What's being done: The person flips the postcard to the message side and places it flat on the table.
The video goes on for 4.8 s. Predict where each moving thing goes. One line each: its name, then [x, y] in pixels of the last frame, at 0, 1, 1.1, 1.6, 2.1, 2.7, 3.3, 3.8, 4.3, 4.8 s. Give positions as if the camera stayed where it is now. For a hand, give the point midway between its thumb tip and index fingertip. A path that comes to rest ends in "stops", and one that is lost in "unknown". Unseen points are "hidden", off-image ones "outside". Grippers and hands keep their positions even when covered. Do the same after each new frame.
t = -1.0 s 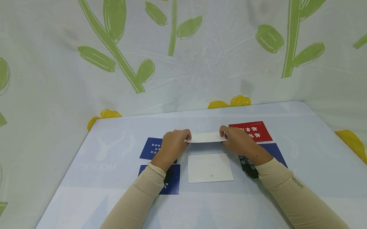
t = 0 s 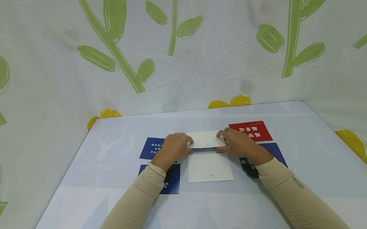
left hand: [192, 147] [192, 149] [192, 149] [192, 149] [192, 148] [191, 149] [191, 149] [193, 147] [223, 152] [241, 155]
right hand: [216, 146] [217, 147] [217, 147] [222, 147] [239, 152] [249, 152] stops

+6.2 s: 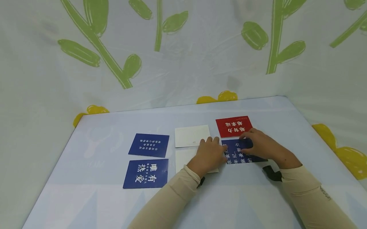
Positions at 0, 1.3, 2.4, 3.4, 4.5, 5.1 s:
left hand: [227, 154] [226, 154] [226, 154] [224, 152] [222, 150] [221, 148]

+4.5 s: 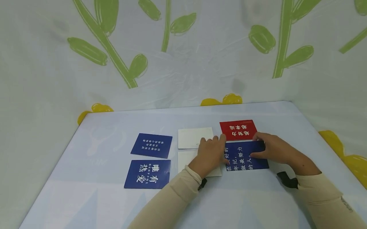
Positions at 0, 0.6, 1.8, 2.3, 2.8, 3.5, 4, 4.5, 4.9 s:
blue postcard with white text and white back: [245, 155] [244, 154] [244, 151] [244, 150] [243, 148] [242, 146] [244, 152] [246, 159] [246, 160]
left hand: [226, 153] [224, 151] [226, 149] [226, 149] [225, 149] [225, 151] [226, 157] [226, 164] [228, 165]
right hand: [251, 151] [251, 149] [257, 144] [256, 144] [253, 145] [254, 145] [254, 151] [252, 156] [251, 157]

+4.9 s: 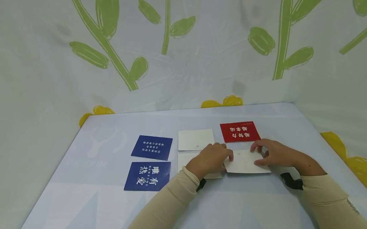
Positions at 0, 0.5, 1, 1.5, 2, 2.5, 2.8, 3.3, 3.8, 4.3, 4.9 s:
right hand: [252, 159] [251, 159] [250, 159] [250, 159] [250, 159] [250, 158] [250, 158] [250, 156] [249, 139] [244, 131] [243, 132]

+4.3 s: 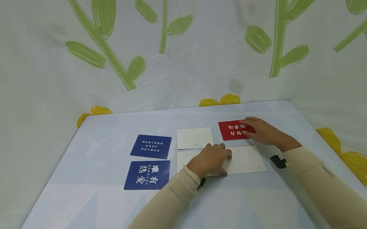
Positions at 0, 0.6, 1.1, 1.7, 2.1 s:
left hand: [228, 169] [228, 169] [228, 168] [228, 168] [229, 160]

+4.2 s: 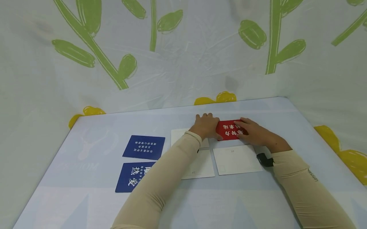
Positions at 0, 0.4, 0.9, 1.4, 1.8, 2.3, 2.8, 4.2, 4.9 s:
red postcard with white text and white back: [233, 130] [233, 130] [233, 129] [233, 130] [233, 130] [232, 128] [232, 125] [231, 122] [231, 121]
left hand: [220, 132] [220, 134] [220, 135] [220, 137] [219, 137] [217, 135] [219, 131] [213, 122] [212, 119]
right hand: [235, 130] [234, 130] [235, 130] [236, 130] [237, 130] [236, 134] [238, 130] [238, 123] [241, 118]

